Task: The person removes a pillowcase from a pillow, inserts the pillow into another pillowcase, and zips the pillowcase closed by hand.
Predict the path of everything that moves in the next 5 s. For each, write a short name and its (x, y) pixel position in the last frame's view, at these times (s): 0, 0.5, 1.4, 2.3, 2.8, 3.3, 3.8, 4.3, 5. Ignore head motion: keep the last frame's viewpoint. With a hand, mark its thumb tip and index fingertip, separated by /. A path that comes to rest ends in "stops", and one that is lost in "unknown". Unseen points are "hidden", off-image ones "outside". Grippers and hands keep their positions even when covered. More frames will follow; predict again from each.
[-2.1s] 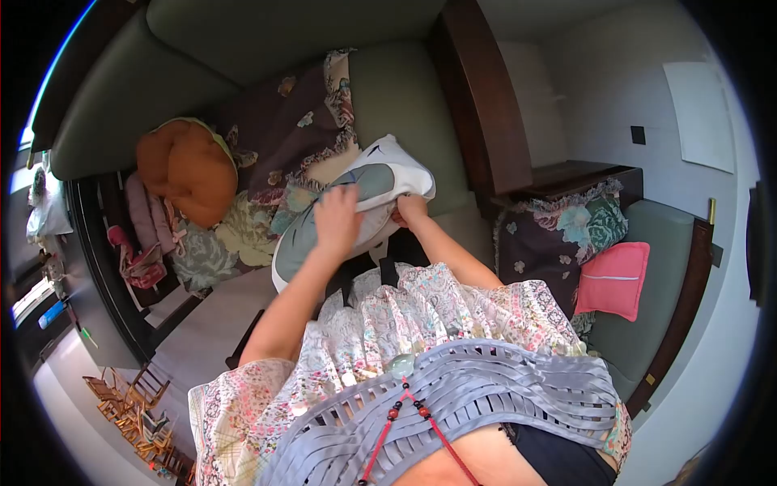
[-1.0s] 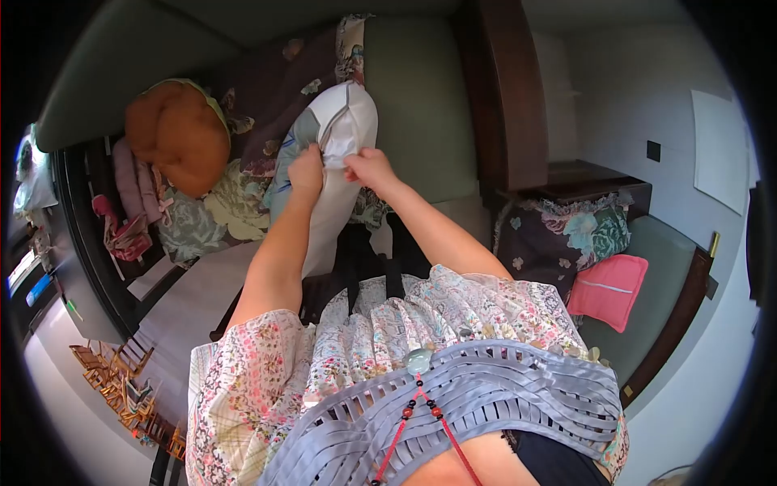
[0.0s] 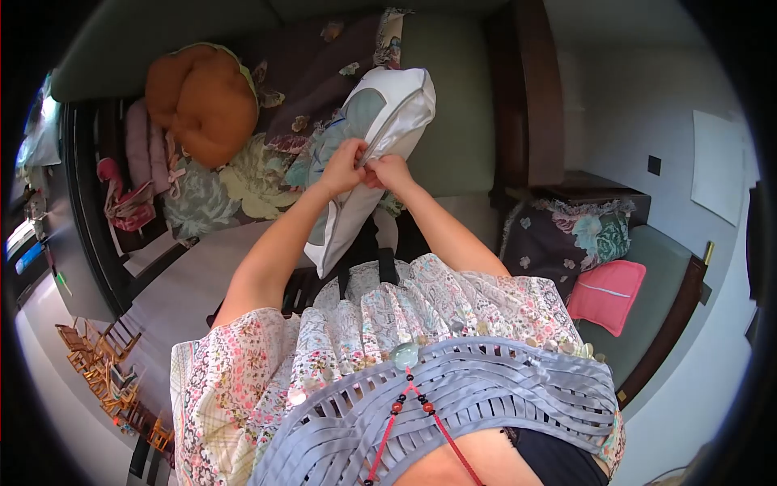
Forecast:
pillow in white and green zippered pillowcase: (364, 164) (369, 158) (357, 163) (362, 181) (397, 176) (393, 202) (353, 209) (329, 175) (400, 132)
left hand: (359, 166)/(363, 150) (360, 144)/(358, 128) (339, 223)/(333, 219) (352, 225)/(341, 218) (401, 202)/(384, 189) (379, 233)/(369, 225) (343, 220)/(335, 212) (278, 210)/(274, 112) (269, 149)/(261, 112)
right hand: (367, 164)/(366, 173) (349, 210)/(350, 199) (349, 217)/(346, 206) (376, 208)/(376, 202) (440, 154)/(449, 149) (407, 204)/(415, 204) (384, 214)/(356, 203) (375, 131)/(341, 147) (341, 148)/(337, 138)

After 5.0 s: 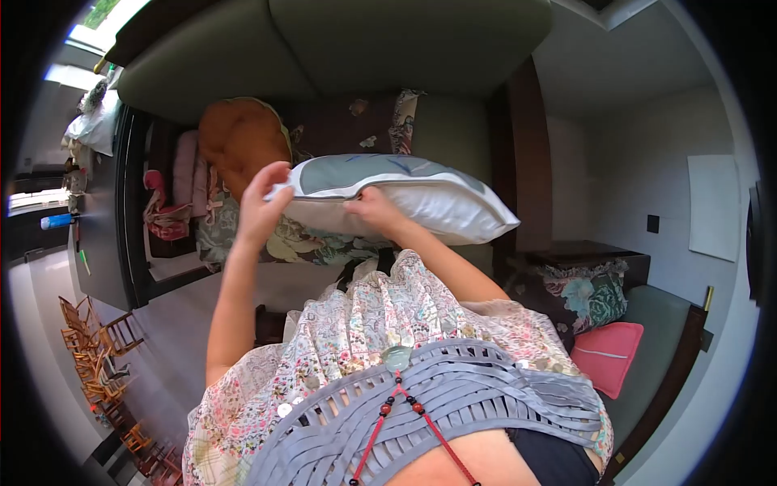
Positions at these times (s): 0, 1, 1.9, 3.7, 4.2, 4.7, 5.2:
pillow in white and green zippered pillowcase: (388, 197) (363, 166) (404, 122) (680, 293) hidden (629, 254) (570, 199)
left hand: (295, 196)/(293, 170) (393, 136)/(389, 147) (268, 188)/(310, 158) (632, 231)/(648, 222) unknown
right hand: (346, 205)/(345, 198) (424, 162)/(415, 135) (509, 76)/(472, 71) (611, 309)/(618, 311) unknown

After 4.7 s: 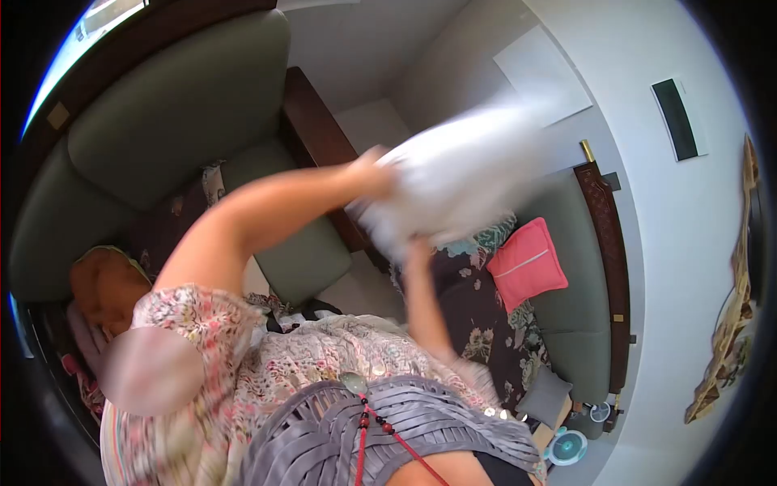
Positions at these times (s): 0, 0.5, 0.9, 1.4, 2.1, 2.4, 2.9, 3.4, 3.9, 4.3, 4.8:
pillow in white and green zippered pillowcase: (459, 176) (350, 175) (259, 286) (253, 280) (225, 244) (233, 267) (221, 287) (231, 283) (221, 287) stops
left hand: (382, 201)/(386, 190) (288, 266)/(284, 255) (237, 361)/(230, 354) (225, 340)/(219, 342) (213, 303)/(219, 299) (224, 301)/(223, 302) (225, 307)/(222, 312) (241, 307)/(240, 305) (233, 311)/(227, 312) stops
right hand: (428, 237)/(430, 240) (403, 247)/(407, 247) (319, 293)/(332, 284) (259, 226)/(281, 226) (257, 244)/(258, 209) (242, 283)/(237, 254) (228, 295)/(222, 276) (230, 287)/(226, 279) (230, 292)/(232, 290) (224, 272)/(225, 271) (215, 269)/(218, 273)

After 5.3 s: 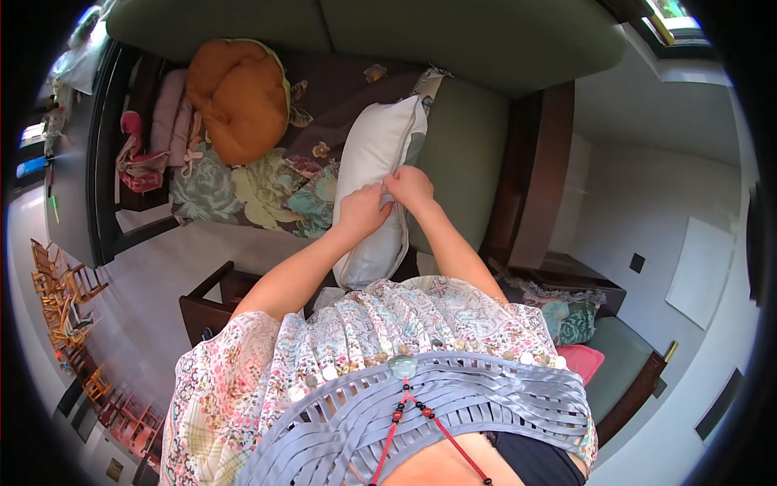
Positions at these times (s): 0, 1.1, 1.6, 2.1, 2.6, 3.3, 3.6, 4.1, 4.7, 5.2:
pillow in white and green zippered pillowcase: (376, 191) (371, 194) (377, 194) (386, 185) (384, 184) (385, 178) (373, 179) (386, 177) stops
left hand: (386, 207)/(376, 200) (385, 212)/(397, 200) (411, 126)/(398, 128) (414, 118)/(407, 119) (388, 195)/(390, 186) (390, 185)/(393, 165) (382, 185)/(386, 172) (400, 191)/(398, 174) (405, 109)/(395, 111) (409, 108)/(401, 111)
right hand: (389, 178)/(398, 184) (404, 155)/(407, 153) (407, 151)/(410, 152) (418, 155)/(416, 157) (413, 136)/(415, 136) (402, 136)/(401, 138) (387, 139)/(388, 138) (402, 135)/(402, 135) (402, 138)/(403, 137) (410, 150)/(410, 153)

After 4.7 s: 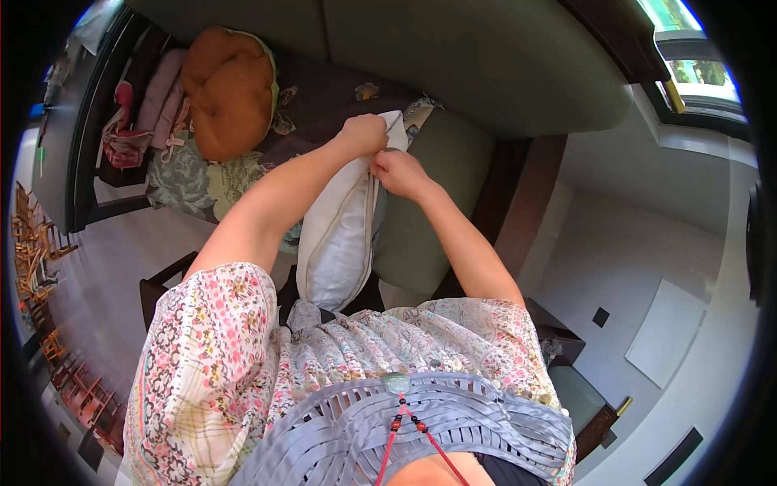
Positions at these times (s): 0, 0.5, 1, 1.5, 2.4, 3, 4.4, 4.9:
pillow in white and green zippered pillowcase: (347, 207) (347, 205) (352, 203) (360, 205) (353, 219) (373, 232) stops
left hand: (384, 139)/(374, 139) (388, 139)/(379, 140) (359, 184)/(341, 188) (357, 212)/(346, 211) (329, 228)/(323, 230) (364, 250)/(355, 254) (382, 260)/(371, 262) (385, 258)/(374, 261)
right hand: (374, 170)/(375, 168) (379, 183)/(379, 186) (386, 182)/(385, 182) (404, 210)/(407, 210) (334, 241)/(339, 245) (362, 267)/(361, 273) (405, 227)/(414, 223) (417, 223)/(420, 223)

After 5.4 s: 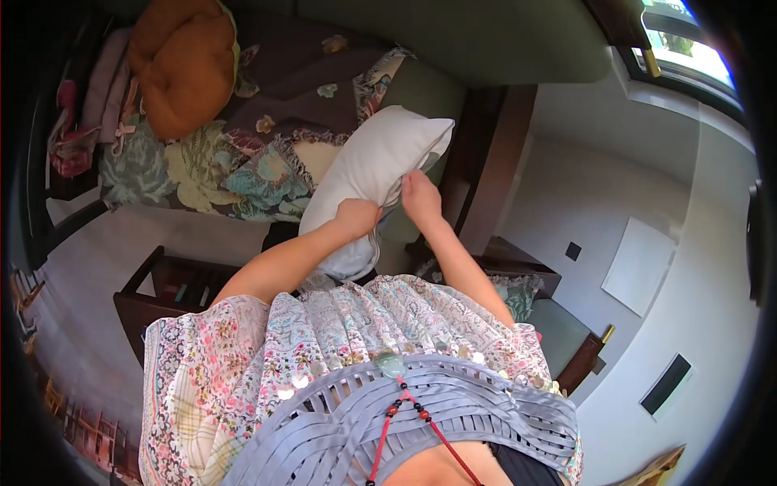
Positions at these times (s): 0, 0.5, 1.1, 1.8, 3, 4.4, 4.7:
pillow in white and green zippered pillowcase: (369, 188) (374, 189) (388, 186) (400, 176) (398, 178) (378, 181) (381, 185)
left hand: (380, 212)/(369, 218) (376, 223)/(368, 225) (431, 155)/(419, 150) (417, 162)/(403, 160) (443, 141)/(433, 137) (370, 204)/(364, 202) (370, 219)/(365, 211)
right hand: (407, 178)/(411, 181) (396, 183)/(401, 185) (411, 185)/(415, 181) (430, 170)/(427, 170) (431, 170)/(431, 172) (372, 212)/(377, 214) (376, 221)/(379, 221)

